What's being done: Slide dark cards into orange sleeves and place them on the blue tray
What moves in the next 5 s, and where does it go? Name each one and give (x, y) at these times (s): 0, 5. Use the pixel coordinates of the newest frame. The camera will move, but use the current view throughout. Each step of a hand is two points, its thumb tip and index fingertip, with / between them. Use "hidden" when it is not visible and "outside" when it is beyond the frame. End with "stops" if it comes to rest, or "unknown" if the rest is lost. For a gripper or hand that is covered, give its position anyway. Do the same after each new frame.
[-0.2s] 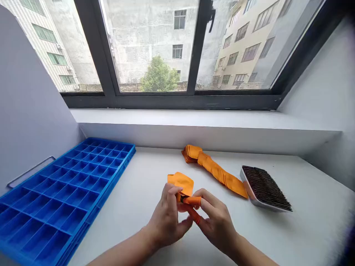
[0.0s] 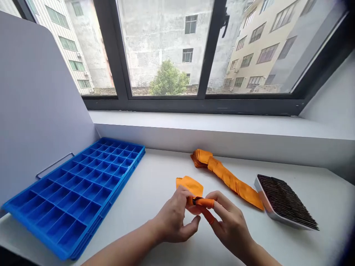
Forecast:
orange sleeve: (193, 205) outside
left hand: (197, 221)/(197, 202) outside

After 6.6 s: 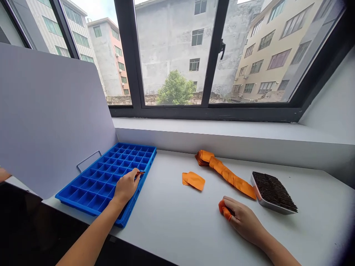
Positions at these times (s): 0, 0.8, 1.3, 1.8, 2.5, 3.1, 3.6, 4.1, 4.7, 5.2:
orange sleeve: (140, 173) (152, 149) (159, 143) (162, 144) (164, 144) (161, 140) stops
orange sleeve: (195, 181) (195, 181) (195, 181) (195, 181) (195, 181) (195, 181) (195, 181) (195, 181) (197, 179) (202, 186)
left hand: (140, 175)/(140, 176) (152, 149)/(150, 149) (153, 146)/(153, 146) (153, 149)/(152, 151) (154, 150)/(150, 149) (152, 174)/(153, 163) (148, 164)/(149, 157) (192, 189)/(192, 181) (197, 183)/(198, 188) (201, 185)/(205, 184)
right hand: (226, 211)/(227, 215) (229, 215)/(229, 217) (227, 212)/(226, 216) (224, 209)/(224, 214) (222, 207)/(222, 213) (220, 206)/(217, 210) (221, 203)/(221, 209) (228, 198)/(238, 214) (217, 195)/(219, 202) (201, 187)/(201, 189)

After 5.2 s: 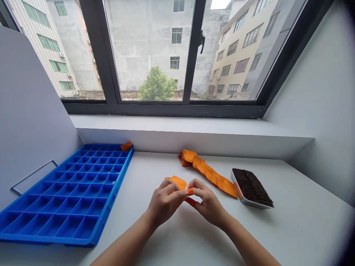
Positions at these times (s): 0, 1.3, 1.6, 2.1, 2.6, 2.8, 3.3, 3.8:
orange sleeve: (185, 194) (190, 195) (192, 196) (192, 198) (191, 198) (190, 197) (186, 192) (189, 192)
left hand: (185, 195)/(189, 193) (185, 196)/(187, 195) (186, 198)/(188, 195) (188, 203)/(190, 193) (191, 202)/(192, 198) (187, 198)/(192, 195) (184, 195)/(191, 192) (184, 194)/(190, 190)
right hand: (185, 196)/(185, 199) (189, 195)/(190, 200) (190, 195)/(191, 198) (189, 197)/(194, 201) (188, 196)/(198, 202) (190, 196)/(196, 202) (190, 193)/(188, 192) (190, 192)/(192, 190)

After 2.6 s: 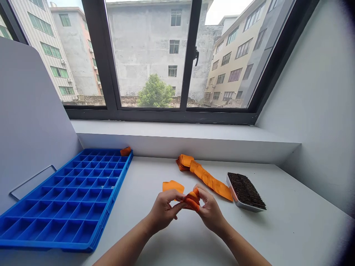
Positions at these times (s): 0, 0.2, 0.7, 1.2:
orange sleeve: (189, 201) (187, 200) (184, 196) (186, 195)
left hand: (188, 205)/(189, 201) (185, 201)/(189, 198) (181, 198)/(188, 195) (181, 197)/(187, 193)
right hand: (186, 199)/(195, 205) (187, 199)/(193, 206) (187, 197)/(186, 195) (188, 195)/(189, 194)

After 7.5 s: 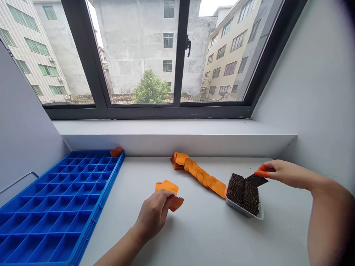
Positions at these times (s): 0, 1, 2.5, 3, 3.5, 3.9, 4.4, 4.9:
orange sleeve: (175, 202) (174, 201) (173, 202) (181, 211) (183, 213) (183, 213) (183, 213) (183, 208)
dark card: (256, 180) hidden (234, 174) (193, 196) (191, 204) (191, 203) (191, 208) (194, 207)
left hand: (169, 199)/(174, 198) (169, 198)/(173, 198) (168, 199)/(174, 199) (175, 209)/(180, 199) (176, 210)/(181, 201) (177, 210)/(180, 201) (176, 210)/(183, 201) (175, 210)/(184, 201)

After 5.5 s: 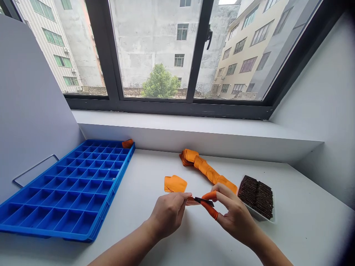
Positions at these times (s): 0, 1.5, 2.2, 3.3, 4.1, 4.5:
dark card: (203, 201) (196, 192) hidden (196, 199) stops
left hand: (186, 201)/(194, 196) (182, 194)/(188, 196) (185, 197)/(191, 196) (189, 209)/(195, 202) (190, 204)/(195, 201) (189, 204)/(194, 200)
right hand: (205, 202)/(203, 200) (205, 201)/(199, 187) (201, 207)/(199, 198) stops

